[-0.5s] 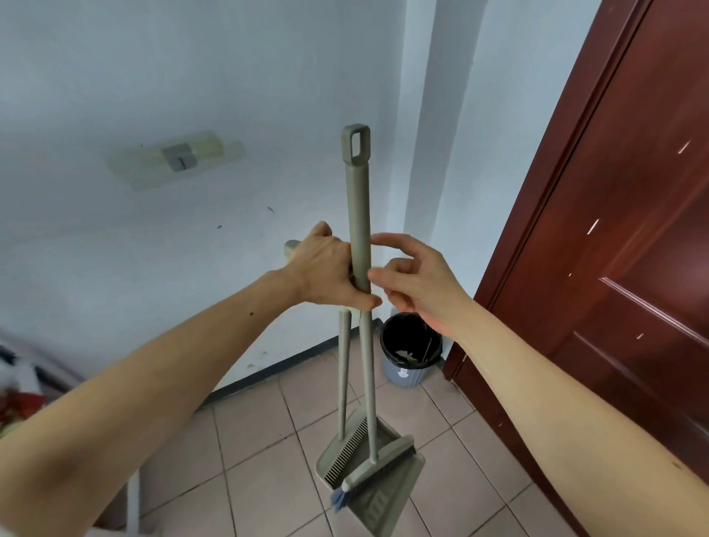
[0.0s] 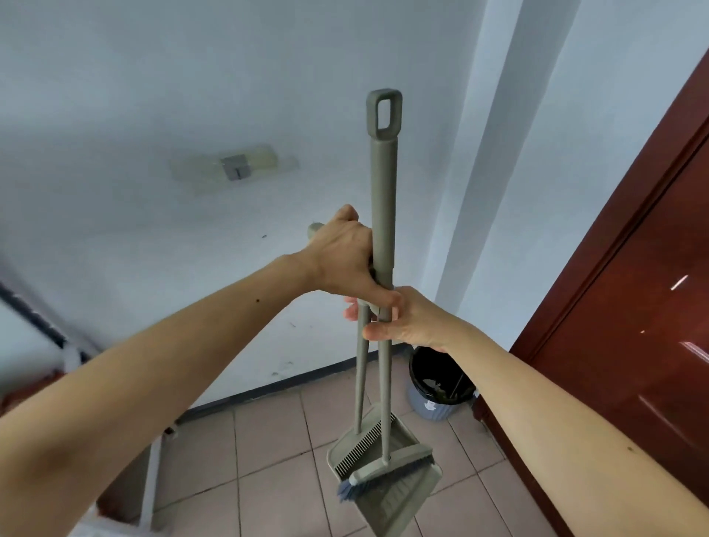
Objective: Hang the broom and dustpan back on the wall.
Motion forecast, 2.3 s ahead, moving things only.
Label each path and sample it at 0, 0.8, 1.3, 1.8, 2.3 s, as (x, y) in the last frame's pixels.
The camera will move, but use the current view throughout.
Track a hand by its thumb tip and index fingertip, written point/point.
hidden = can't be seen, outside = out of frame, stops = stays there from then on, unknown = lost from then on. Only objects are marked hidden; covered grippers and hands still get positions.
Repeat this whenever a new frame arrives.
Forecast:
grey-green broom and dustpan set: (384, 349) (263, 258) (257, 249) stops
left hand: (406, 295)/(364, 278) (270, 216)/(264, 205) (259, 211)/(257, 214) (253, 218)/(252, 221) (253, 222)/(252, 218)
right hand: (361, 334)/(351, 309) (251, 234)/(253, 226) (245, 231)/(246, 222) (241, 236)/(242, 228) (241, 238)/(245, 231)

